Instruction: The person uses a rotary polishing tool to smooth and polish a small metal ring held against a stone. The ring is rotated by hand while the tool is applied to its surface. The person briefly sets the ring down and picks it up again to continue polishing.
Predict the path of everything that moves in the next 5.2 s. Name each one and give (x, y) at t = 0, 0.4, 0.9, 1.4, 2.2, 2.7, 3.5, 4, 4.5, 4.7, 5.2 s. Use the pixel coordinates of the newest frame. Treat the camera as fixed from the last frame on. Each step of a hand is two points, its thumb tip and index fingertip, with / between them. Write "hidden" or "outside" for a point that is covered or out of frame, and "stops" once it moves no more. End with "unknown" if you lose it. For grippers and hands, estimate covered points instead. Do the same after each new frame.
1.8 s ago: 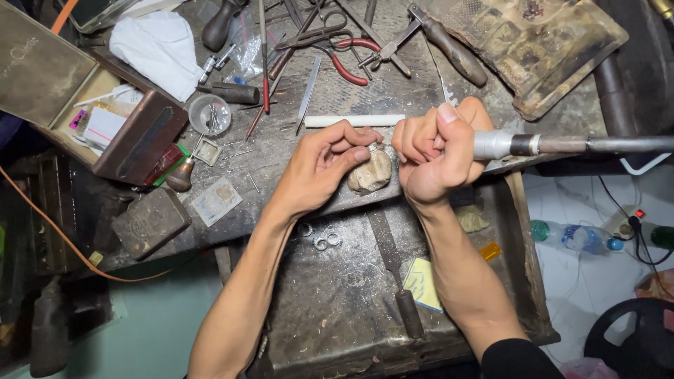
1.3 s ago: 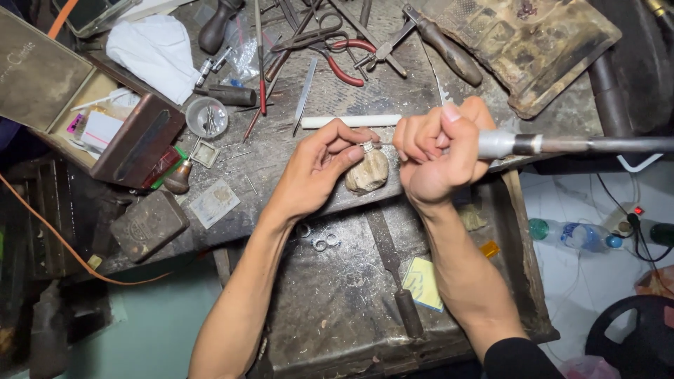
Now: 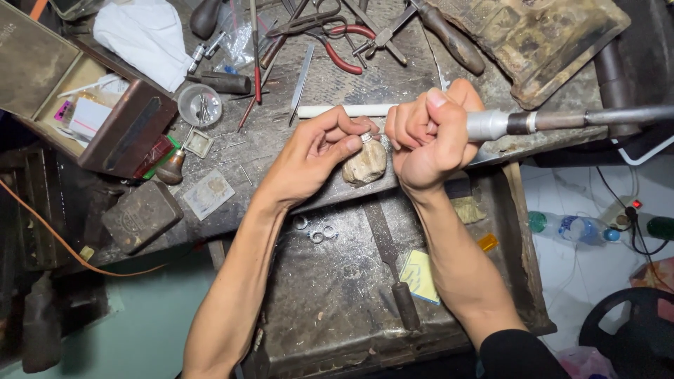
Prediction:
silver rotary tool handpiece with flexible shaft: (487, 125) (519, 129) (519, 130) (493, 132) (516, 131) (562, 121) (515, 96) (525, 118) (509, 133) stops
left hand: (361, 140)/(364, 133) (357, 140)/(364, 128) (356, 149)/(358, 129) (358, 146)/(361, 133) (356, 144)/(363, 126) (358, 152)/(353, 113) (354, 144)/(358, 129) (357, 146)/(362, 127) stops
right hand: (431, 91)/(441, 122) (480, 91)/(473, 135) (479, 94)/(476, 137) (447, 96)/(451, 137) (475, 97)/(474, 126) (521, 80)/(513, 117) (488, 54)/(475, 92) (488, 75)/(479, 114) (464, 90)/(462, 127) stops

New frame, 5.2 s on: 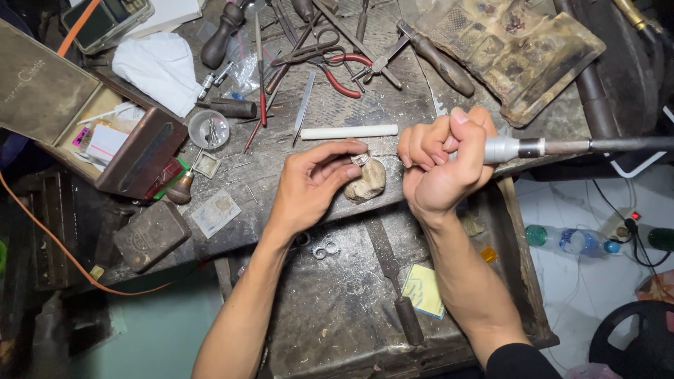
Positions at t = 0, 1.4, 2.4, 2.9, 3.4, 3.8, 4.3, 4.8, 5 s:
silver rotary tool handpiece with flexible shaft: (499, 149) (489, 151) (484, 152) (485, 153) (482, 153) (480, 151) stops
left hand: (362, 170)/(364, 147) (355, 164)/(361, 151) (356, 163)/(360, 155) (357, 162)/(360, 157) stops
right hand: (455, 112)/(457, 144) (443, 116)/(449, 146) (441, 117)/(445, 149) (441, 118)/(446, 148) (437, 117)/(443, 149) (433, 118)/(440, 148) (430, 118)/(437, 148) stops

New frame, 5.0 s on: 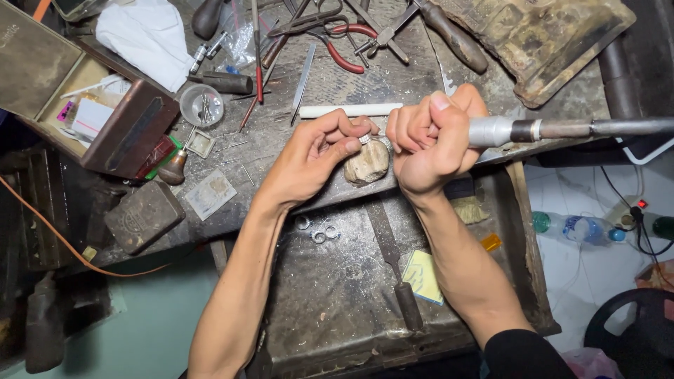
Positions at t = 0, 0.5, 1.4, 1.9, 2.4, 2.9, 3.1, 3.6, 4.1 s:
silver rotary tool handpiece with flexible shaft: (489, 132) (487, 132) (490, 127) (531, 133) (524, 127) (505, 98) (505, 97) (508, 97) (497, 126)
right hand: (435, 93)/(442, 126) (432, 96)/(440, 126) (434, 92)/(441, 124) (482, 94)/(486, 128) (478, 88)/(481, 120) (469, 64)/(468, 96) (469, 63)/(469, 94) (472, 64)/(469, 94) (449, 94)/(454, 125)

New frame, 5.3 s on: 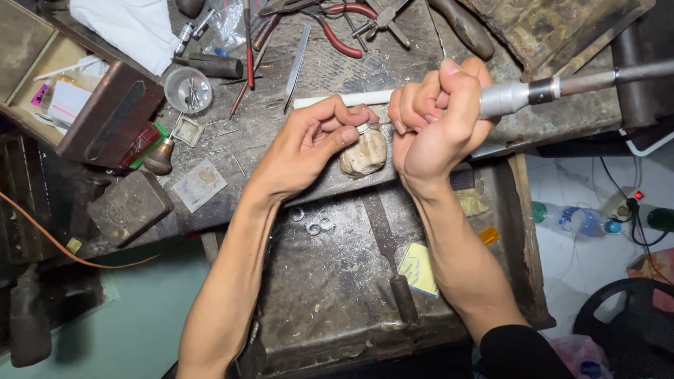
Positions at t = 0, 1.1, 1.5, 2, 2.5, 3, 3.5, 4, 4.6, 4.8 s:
silver rotary tool handpiece with flexible shaft: (503, 99) (501, 111) (528, 118) (524, 93) (519, 88) (523, 87) (529, 95) (507, 115) (497, 122) (496, 124)
left hand: (357, 132)/(357, 133) (360, 133)/(357, 133) (357, 132)/(363, 123) (355, 134)/(360, 124) (353, 132)/(362, 115) (355, 132)/(366, 118) (353, 130)/(361, 122) (355, 130)/(360, 123) stops
right hand: (447, 69)/(451, 106) (443, 79)/(448, 113) (475, 79)/(473, 115) (482, 56)/(476, 90) (480, 46)/(476, 83) (503, 32)/(480, 68) (502, 44)/(485, 85) (458, 73)/(460, 111) (437, 81)/(445, 117) (435, 84)/(443, 118)

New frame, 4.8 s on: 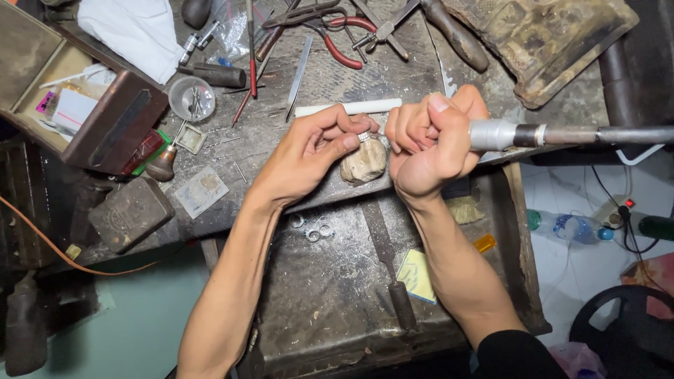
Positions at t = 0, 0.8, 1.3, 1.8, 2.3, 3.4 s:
silver rotary tool handpiece with flexible shaft: (493, 135) (491, 133) (511, 137) (530, 132) (518, 96) (508, 131)
right hand: (434, 96)/(442, 129) (433, 98)/(442, 128) (456, 101)/(461, 128) (478, 90)/(480, 125) (480, 54)/(476, 93) (473, 85)/(462, 122)

